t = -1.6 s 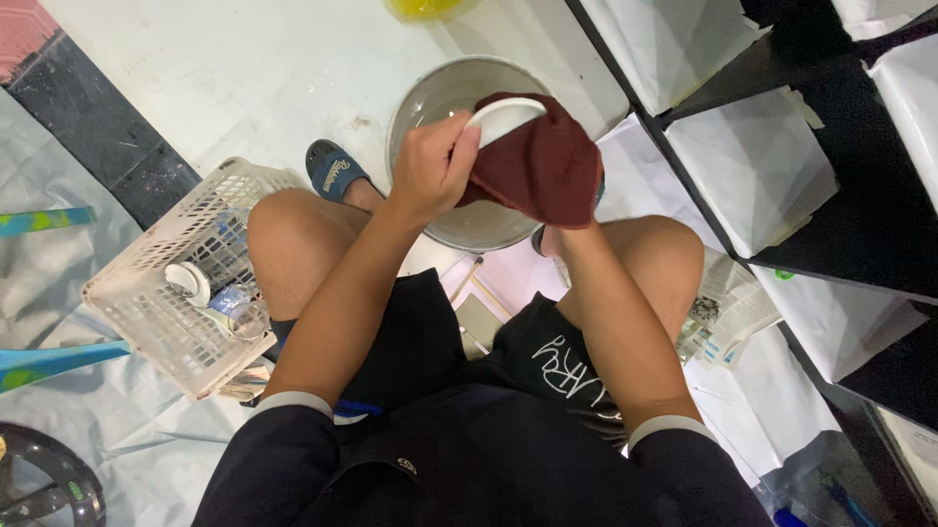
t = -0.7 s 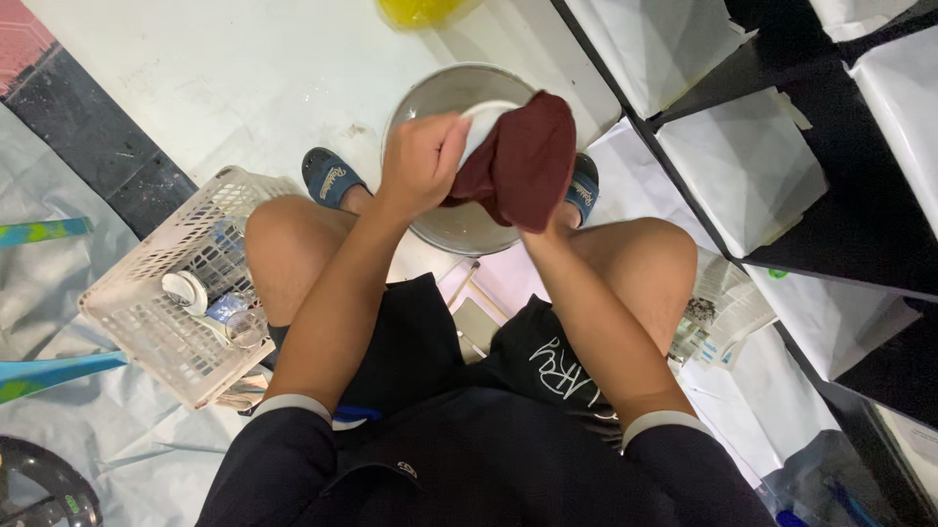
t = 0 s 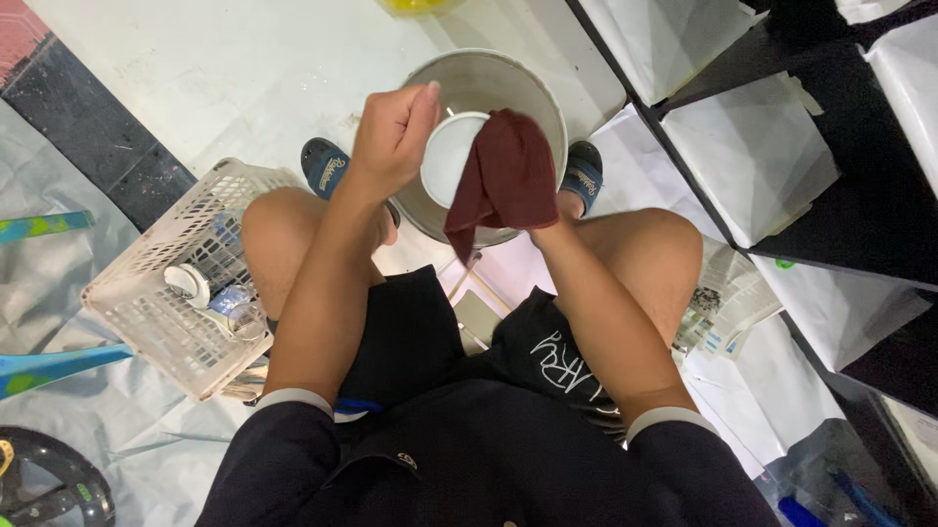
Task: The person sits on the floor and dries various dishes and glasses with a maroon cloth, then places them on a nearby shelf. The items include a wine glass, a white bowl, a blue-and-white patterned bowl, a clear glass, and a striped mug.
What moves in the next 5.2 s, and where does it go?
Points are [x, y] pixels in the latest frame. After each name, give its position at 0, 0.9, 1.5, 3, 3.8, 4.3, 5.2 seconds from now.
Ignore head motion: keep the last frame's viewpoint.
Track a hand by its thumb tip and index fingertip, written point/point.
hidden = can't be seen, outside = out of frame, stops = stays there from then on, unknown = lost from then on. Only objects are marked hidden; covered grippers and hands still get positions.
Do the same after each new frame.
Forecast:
maroon cloth: [503, 177] [534, 148] [510, 167] [696, 162] [686, 141] [431, 270] [338, 385]
shallow white bowl: [460, 158] [476, 142] [486, 122] outside hidden hidden hidden
left hand: [436, 98]/[422, 134] [454, 112]/[434, 141] [442, 112]/[451, 138] outside [773, 352]/[756, 335] outside [342, 276]/[284, 251]
right hand: [476, 142]/[486, 128] [504, 119]/[501, 116] [473, 162]/[485, 150] [670, 169]/[648, 160] [662, 155]/[641, 167] [396, 288]/[386, 276] [324, 371]/[347, 368]

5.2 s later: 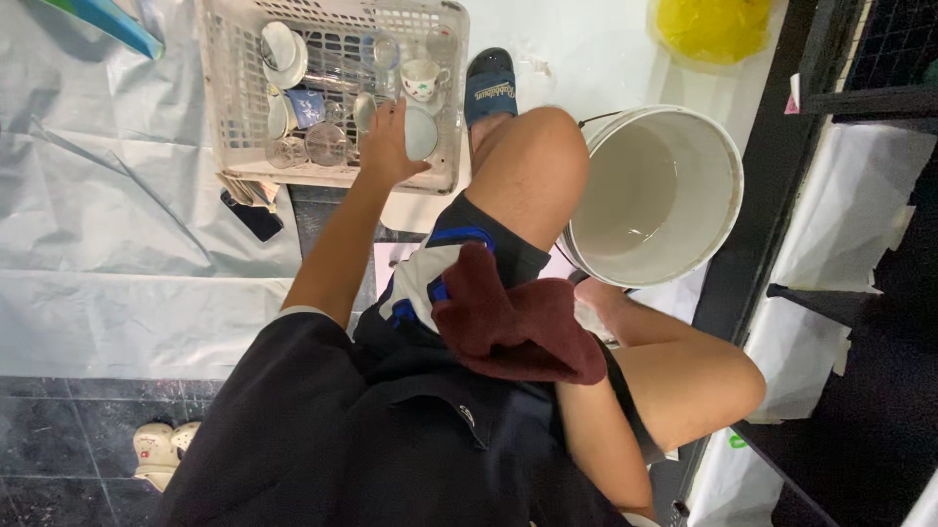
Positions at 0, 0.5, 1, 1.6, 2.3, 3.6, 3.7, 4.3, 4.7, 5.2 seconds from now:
maroon cloth: [516, 322] [532, 323] [814, 333] [804, 277] [784, 243] [743, 229] [726, 237] [788, 256] [772, 258] [768, 244]
blue-and-white patterned bowl: [415, 133] [423, 125] [558, 160] [782, 218] outside [912, 272] [891, 274] outside outside outside
left hand: [425, 168]/[399, 99] [422, 149]/[410, 83] unknown
right hand: [527, 305]/[524, 310] [550, 295]/[532, 301] [839, 308]/[797, 290] [775, 265]/[801, 259] [750, 238]/[791, 227] [695, 235]/[759, 208] [685, 234]/[749, 204] [735, 249]/[791, 249] [727, 259]/[780, 241] [739, 247]/[774, 232]

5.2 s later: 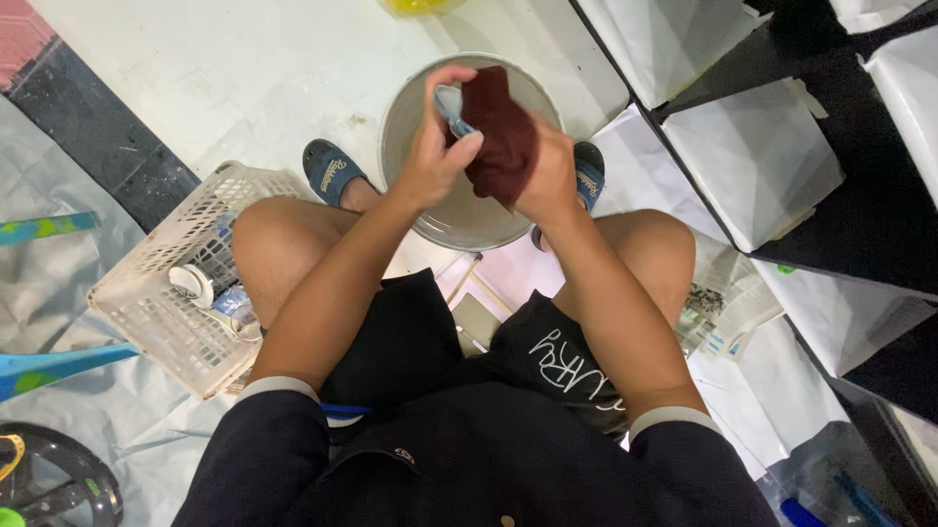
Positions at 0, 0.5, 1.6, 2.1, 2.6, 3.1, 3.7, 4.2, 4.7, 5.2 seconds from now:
maroon cloth: [498, 136] [543, 144] [533, 137] [534, 148] [540, 143] [516, 151] [511, 150] [501, 143] [520, 140] [501, 151]
blue-and-white patterned bowl: [454, 113] [505, 124] [491, 97] [481, 112] [488, 145] [481, 119] [484, 119] [462, 118] [481, 116] [465, 91]
left hand: [476, 136]/[467, 75] [481, 124]/[479, 109] [447, 87]/[469, 70] [440, 111]/[448, 99] [474, 106]/[467, 141] [446, 76]/[469, 98] [463, 84]/[458, 118] [423, 78]/[450, 100] [455, 78]/[464, 114] [423, 67]/[442, 97]
right hand: [480, 160]/[491, 124] [533, 121]/[545, 98] [511, 119]/[502, 102] [504, 138]/[512, 100] [518, 112]/[514, 106] [513, 124]/[518, 101] [496, 133]/[511, 103] [489, 136]/[492, 105] [512, 112]/[513, 93] [476, 131]/[488, 93]

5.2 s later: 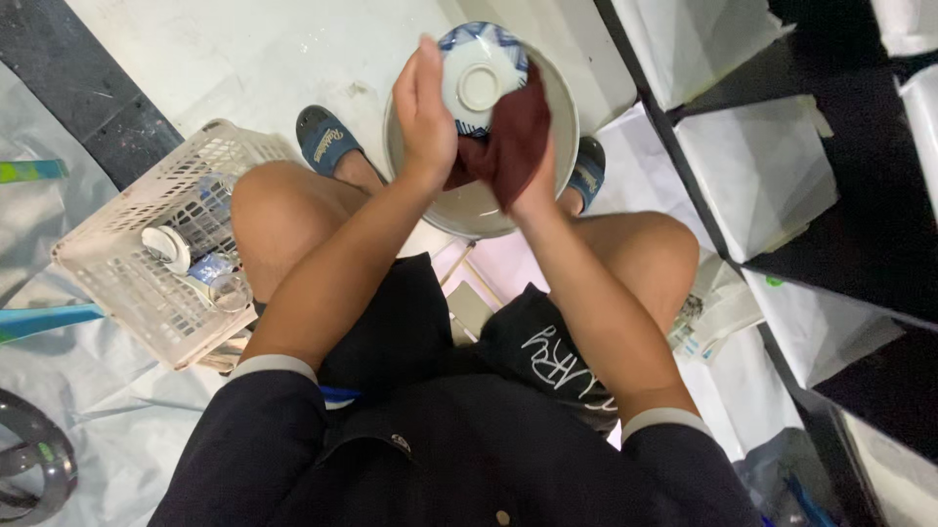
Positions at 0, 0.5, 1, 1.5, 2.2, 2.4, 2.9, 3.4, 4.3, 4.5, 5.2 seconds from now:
maroon cloth: [511, 143] [557, 141] [529, 155] [535, 156] [541, 166] [517, 168] [529, 143] [533, 161] [497, 121] [495, 122] [495, 100]
blue-and-white patterned bowl: [479, 79] [516, 137] [500, 143] [491, 104] [486, 157] [464, 131] [492, 126] [490, 117] [483, 139] [473, 134] [480, 115]
left hand: [437, 50]/[454, 83] [503, 180]/[504, 69] [514, 192]/[502, 76] [509, 163]/[470, 58] [509, 208]/[475, 93] [493, 177]/[465, 57] [496, 174]/[501, 59] [501, 177]/[495, 54] [461, 114]/[492, 106] [445, 106]/[492, 88] [492, 129]/[495, 68]
right hand: [488, 122]/[502, 83] [564, 76]/[514, 84] [534, 99]/[503, 101] [535, 93]/[488, 93] [511, 110]/[487, 101] [495, 124]/[465, 118] [509, 122]/[511, 103] [528, 103]/[499, 100] [484, 154]/[496, 119] [496, 149]/[501, 120] [490, 147]/[488, 96]

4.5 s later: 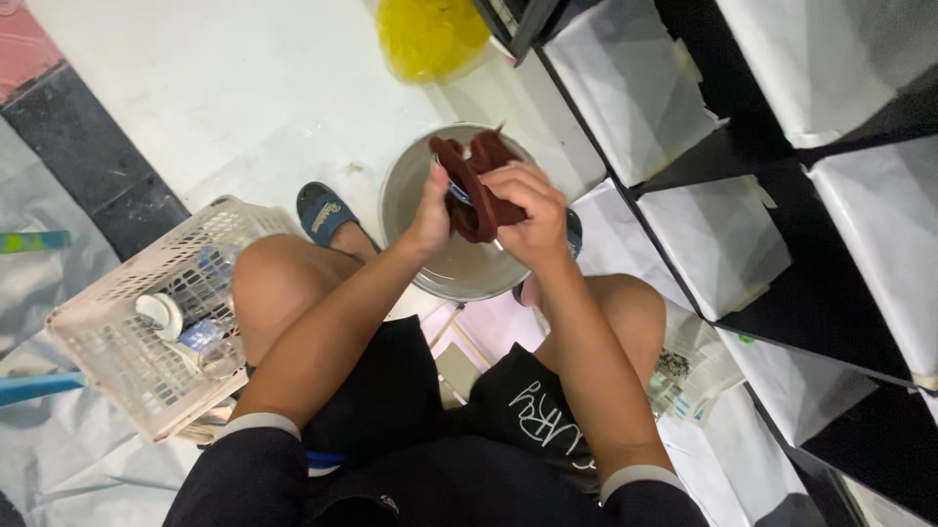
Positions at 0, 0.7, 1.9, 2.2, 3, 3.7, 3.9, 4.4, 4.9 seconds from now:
maroon cloth: [478, 183] [479, 164] [478, 168] [487, 175] [474, 172] [487, 192] [490, 171] [488, 172] [500, 183]
blue-and-white patterned bowl: [459, 192] [466, 176] [461, 174] [467, 167] [461, 167] [474, 160] [467, 154] [470, 173] [474, 171]
left hand: [434, 166]/[477, 153] [476, 189]/[480, 137] [461, 174]/[480, 145] [494, 206]/[472, 124] [445, 135]/[468, 102] [467, 138]/[487, 139] [490, 173]/[463, 118] [475, 173]/[497, 149] [470, 157]/[460, 177]
right hand: [478, 206]/[484, 182] [473, 204]/[473, 161] [476, 197]/[476, 178] [481, 189]/[499, 193] [477, 191]/[482, 172] [490, 194]/[489, 174] [492, 189]/[493, 179] [472, 207]/[482, 168] [490, 199]/[499, 184]

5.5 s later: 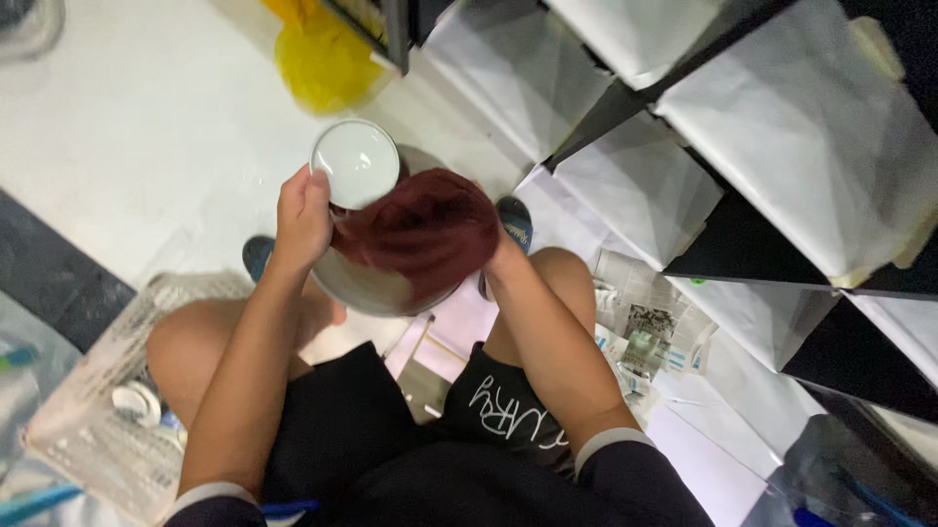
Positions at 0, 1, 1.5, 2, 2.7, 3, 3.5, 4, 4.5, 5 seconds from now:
maroon cloth: [421, 234] [549, 235] [424, 191] [382, 288] [346, 286] [321, 326] [273, 354] [277, 359] [295, 351] [306, 352]
blue-and-white patterned bowl: [355, 164] outside hidden hidden hidden hidden hidden hidden hidden hidden
clear drinking glass: hidden hidden hidden [265, 347] [268, 343] [258, 345] [300, 331] [290, 333] [276, 329] [250, 349]
left hand: [324, 170]/[346, 169] outside/[584, 3] [275, 193]/[280, 185] [227, 351]/[225, 346] [306, 344]/[259, 329] [296, 346]/[256, 338] [330, 326]/[322, 325] [326, 324]/[319, 335] [301, 333]/[300, 335] [244, 364]/[241, 359]
right hand: [409, 233]/[396, 201] [521, 227]/[507, 198] [384, 307]/[358, 271] [380, 285]/[375, 288] [361, 286]/[354, 258] [327, 326]/[316, 288] [276, 364]/[272, 347] [286, 357]/[275, 365] [306, 364]/[291, 359] [323, 346]/[295, 358]

